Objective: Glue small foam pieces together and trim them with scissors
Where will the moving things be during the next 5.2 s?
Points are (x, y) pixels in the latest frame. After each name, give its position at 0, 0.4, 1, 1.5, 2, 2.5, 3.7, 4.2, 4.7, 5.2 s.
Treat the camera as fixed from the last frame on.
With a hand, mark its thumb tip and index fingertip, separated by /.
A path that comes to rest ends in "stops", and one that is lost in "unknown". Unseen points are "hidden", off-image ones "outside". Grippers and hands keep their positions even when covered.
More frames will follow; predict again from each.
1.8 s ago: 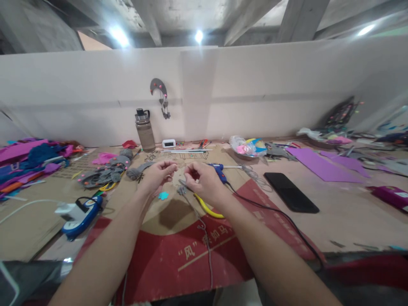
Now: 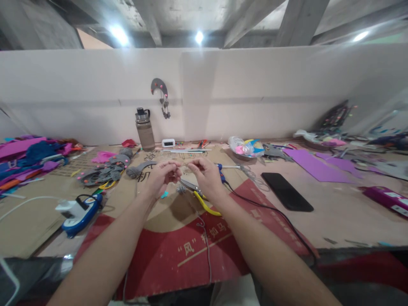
scissors with red and yellow handles: (198, 196) (198, 196) (198, 196) (198, 196) (198, 196) (198, 196) (195, 195) (189, 166) (192, 170) (193, 172)
small gray foam star: (181, 189) (179, 187) (183, 188) (184, 185) (176, 167) (172, 163) (162, 158) (158, 158) (159, 159) (162, 162)
gray cord: (207, 240) (207, 240) (206, 239) (206, 238) (198, 229) (201, 227) (185, 231) (181, 226) stops
left hand: (178, 166)/(181, 166) (177, 184)/(179, 188) (181, 191)/(186, 190) (181, 192)/(182, 188) (178, 169)/(175, 168) (171, 161)/(169, 161) (161, 156)/(159, 158) (157, 156)/(156, 157) (158, 156)/(158, 158) (162, 157)/(161, 160)
right hand: (191, 164)/(188, 166) (184, 188)/(189, 190) (190, 188)/(188, 188) (189, 186)/(186, 183) (184, 179)/(183, 183) (189, 170)/(189, 172) (206, 200)/(204, 191) (197, 180)/(188, 160) (200, 178)/(191, 163) (201, 178)/(191, 163)

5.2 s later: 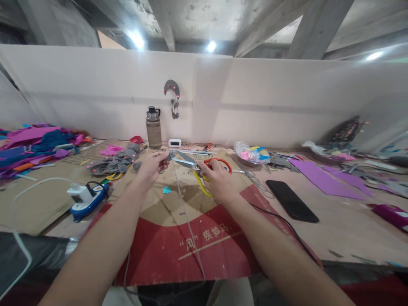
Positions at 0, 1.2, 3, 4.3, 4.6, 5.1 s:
scissors with red and yellow handles: (200, 169) (196, 172) (196, 188) stops
blue hot glue gun: hidden hidden (222, 157) (203, 160) (203, 160) (201, 162)
small gray foam star: (171, 156) (173, 159) (179, 156) stops
gray cord: (188, 221) (190, 222) (192, 234) stops
left hand: (170, 152)/(169, 155) (170, 156)/(171, 157) (178, 158)/(175, 158) (177, 156)/(176, 157) stops
right hand: (206, 176)/(198, 161) (204, 179)/(196, 166) (217, 167)/(214, 165) (202, 171)/(199, 167) (202, 172)/(199, 167) (201, 174)/(199, 171)

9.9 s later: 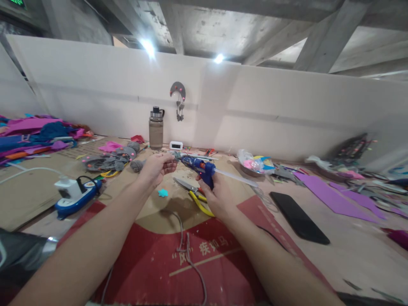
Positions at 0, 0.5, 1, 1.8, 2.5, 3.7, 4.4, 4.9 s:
blue hot glue gun: (201, 166) (202, 166) (202, 166) (214, 162) (220, 178) (227, 191) stops
small gray foam star: (177, 155) (178, 155) (178, 155) (178, 157) (176, 156) (184, 159) (173, 150) (171, 146)
left hand: (174, 157)/(174, 158) (175, 158)/(174, 159) (174, 158)/(174, 159) (176, 158)/(173, 159) (176, 157)/(174, 158) (182, 162)/(179, 163) (171, 156)/(171, 154) (171, 151)/(170, 149)
right hand: (201, 179)/(198, 174) (201, 179)/(199, 174) (201, 179)/(199, 175) (211, 172)/(211, 170) (225, 178)/(229, 180) (184, 165)/(189, 170) (173, 251)/(154, 240) (191, 162)/(199, 151)

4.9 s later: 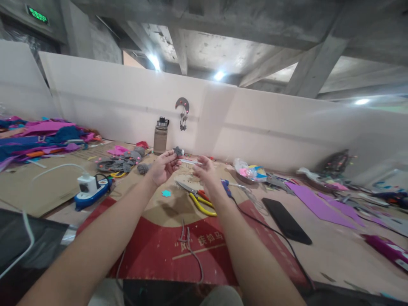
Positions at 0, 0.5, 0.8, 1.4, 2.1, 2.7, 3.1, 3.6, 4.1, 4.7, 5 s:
small gray foam star: (178, 151) (174, 150) (165, 155) (180, 158) (183, 161) (186, 162) (186, 164) (179, 175) hidden hidden hidden
left hand: (178, 155)/(177, 154) (173, 153)/(175, 152) (165, 158)/(164, 158) (178, 159)/(176, 159) (183, 161)/(182, 161) (184, 162)/(182, 163) (186, 165)/(184, 165) (179, 173)/(176, 173) (178, 165)/(178, 166) (196, 171)/(193, 172) (196, 175)/(191, 179)
right hand: (195, 165)/(201, 157) (196, 162)/(193, 168) (272, 186)/(260, 200) (187, 241)/(180, 239) (218, 168)/(218, 191) (192, 174)/(188, 175) (189, 173)/(188, 172) (196, 176)/(196, 172) (198, 169)/(197, 165) (193, 170)/(196, 167) (193, 173)/(195, 167)

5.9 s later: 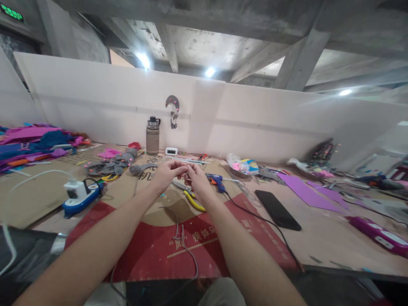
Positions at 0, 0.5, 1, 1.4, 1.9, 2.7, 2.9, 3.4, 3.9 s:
left hand: (187, 168)/(186, 168) (189, 170)/(185, 173) (186, 169)/(182, 176) (184, 164)/(185, 168) (188, 172)/(184, 176) (188, 170)/(190, 167) (187, 170)/(185, 170) (182, 162)/(179, 167) (188, 169)/(187, 170)

